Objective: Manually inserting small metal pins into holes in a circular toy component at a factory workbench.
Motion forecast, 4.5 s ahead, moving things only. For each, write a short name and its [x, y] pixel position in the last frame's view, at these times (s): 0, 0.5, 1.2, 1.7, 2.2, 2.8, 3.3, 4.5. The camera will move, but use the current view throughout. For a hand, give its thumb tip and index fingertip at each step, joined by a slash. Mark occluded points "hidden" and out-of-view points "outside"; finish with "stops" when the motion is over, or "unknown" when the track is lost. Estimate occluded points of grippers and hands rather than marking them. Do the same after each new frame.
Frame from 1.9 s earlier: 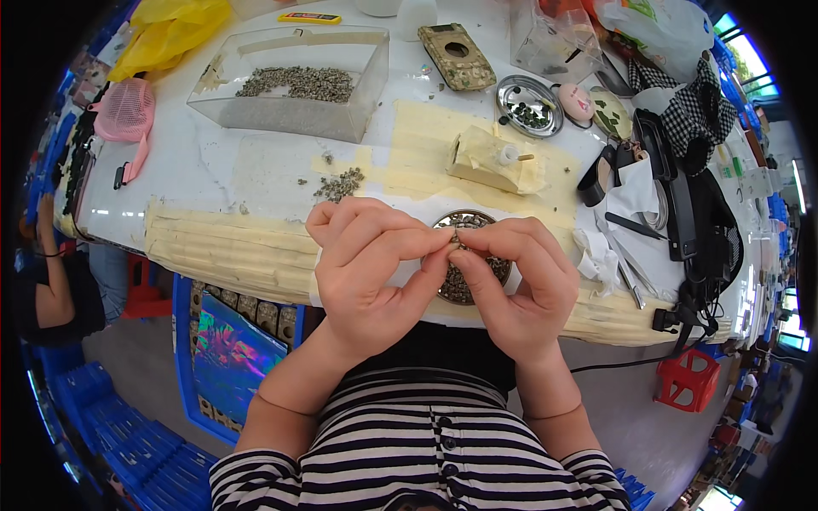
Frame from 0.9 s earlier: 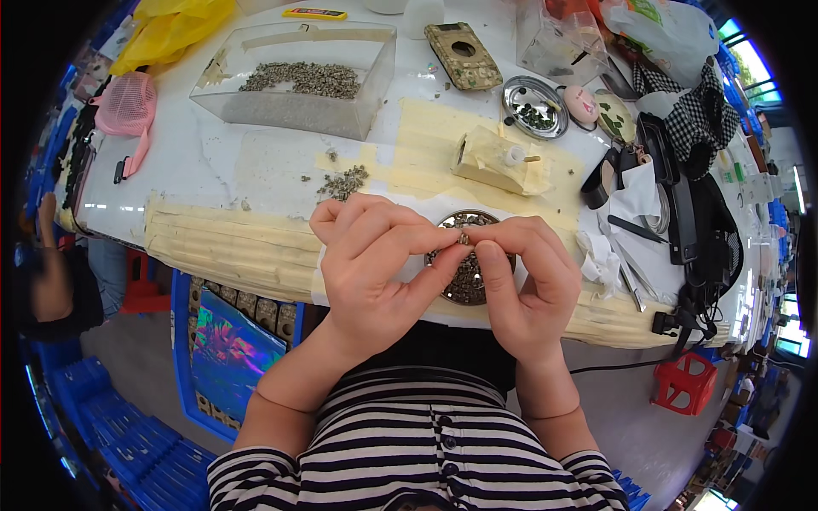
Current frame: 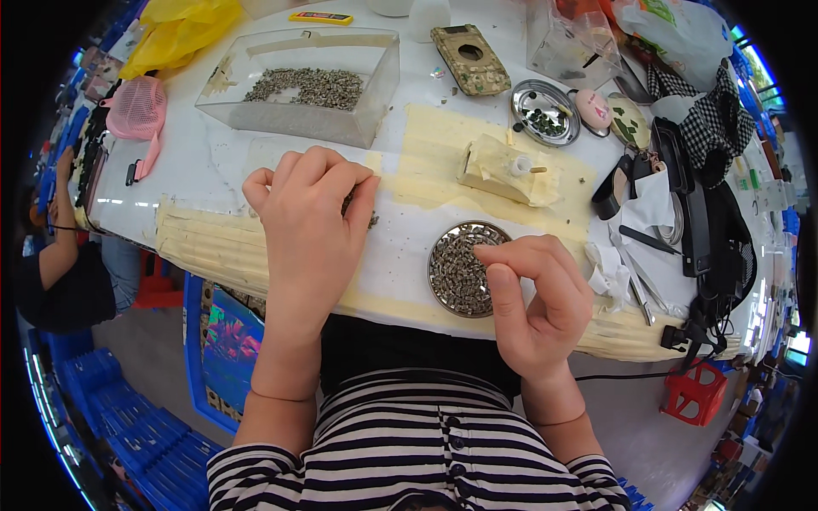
left hand: [367, 182]/[361, 180] [400, 222]/[396, 202] [394, 213]/[388, 185] [400, 226]/[397, 204] [436, 278]/[436, 254] [449, 279]/[460, 252] [449, 277]/[456, 252] [449, 275]/[450, 250]
right hand: [482, 266]/[485, 251] [479, 268]/[483, 252] outside outside [459, 279]/[466, 255] [461, 260]/[477, 252] stops

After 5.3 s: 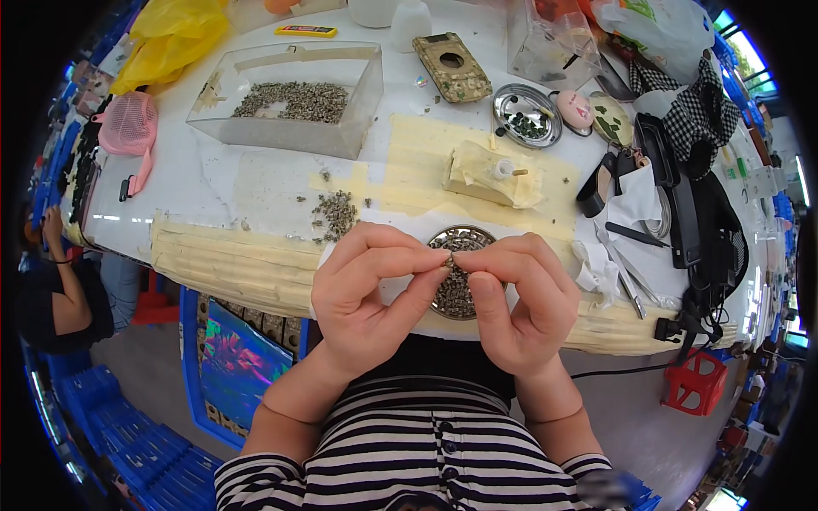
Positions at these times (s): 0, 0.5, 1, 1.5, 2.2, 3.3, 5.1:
right hand: [458, 273]/[464, 255] [466, 263]/[459, 258] [480, 268]/[474, 259] [471, 264]/[459, 261] [481, 267]/[471, 260] [491, 261]/[468, 256] [482, 267]/[472, 262]

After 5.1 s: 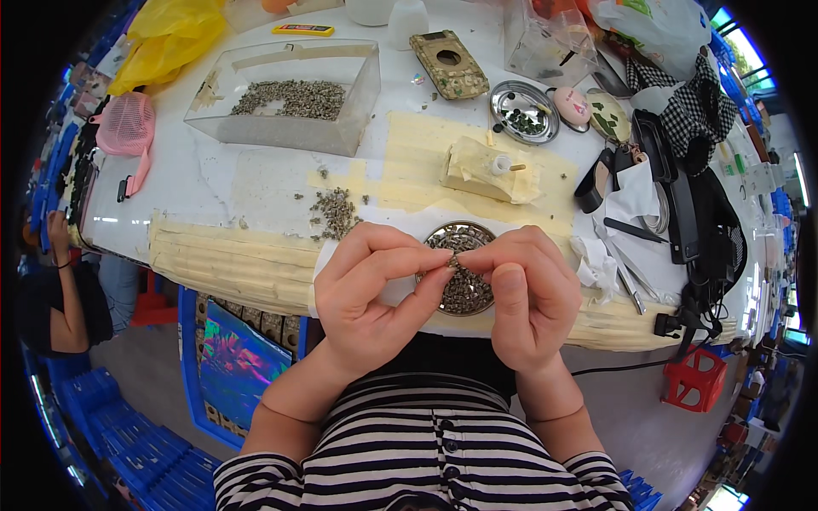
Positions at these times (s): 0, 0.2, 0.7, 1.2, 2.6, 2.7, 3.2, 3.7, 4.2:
small metal toy component: [455, 261] [455, 260] [449, 258] [445, 230] [446, 240] stops
needle applicator with short tan handle: [516, 167] [516, 167] [516, 167] [518, 168] [504, 216] [506, 217] [549, 168] [517, 167] [517, 167]
left hand: [442, 269]/[442, 250] [442, 269]/[443, 251] [439, 266]/[439, 250] [427, 243]/[433, 224] [429, 250]/[434, 234] stops

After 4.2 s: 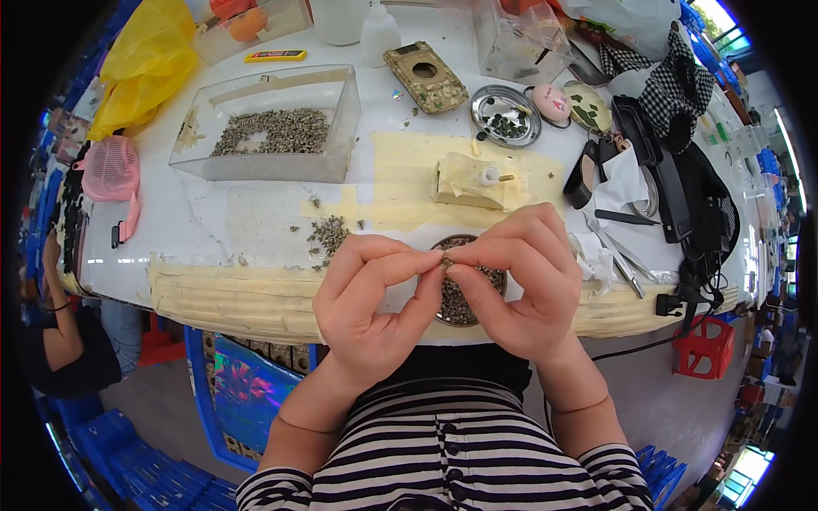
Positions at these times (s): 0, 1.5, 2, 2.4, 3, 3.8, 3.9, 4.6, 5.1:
left hand: [433, 270]/[431, 252] [421, 272]/[423, 257] [427, 273]/[424, 257] [424, 274]/[421, 259] [435, 283]/[437, 268] [442, 281]/[444, 262] [441, 280]/[444, 262] stops
right hand: [451, 272]/[461, 257] [453, 282]/[453, 258] [446, 291]/[443, 260] [449, 292]/[448, 262] [450, 288]/[447, 270] [457, 274]/[467, 271] [457, 274]/[467, 271] [459, 275]/[466, 273] [452, 272]/[462, 266]

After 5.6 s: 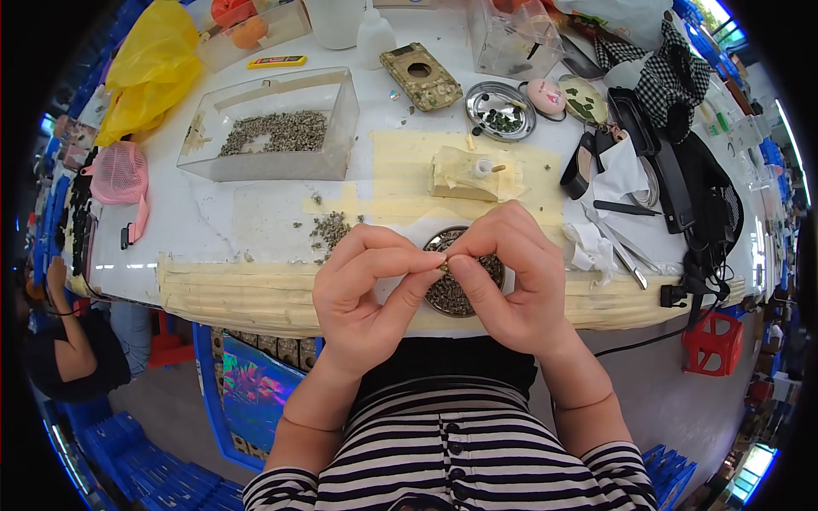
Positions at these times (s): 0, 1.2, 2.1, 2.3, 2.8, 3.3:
small metal toy component: [445, 264] [450, 259] [446, 270] [446, 266] [436, 263] [482, 273]
right hand: [449, 264]/[459, 258] [538, 264]/[546, 246] [560, 232]/[561, 221] [553, 205]/[558, 202] [534, 194]/[536, 184] [489, 270]/[484, 264]

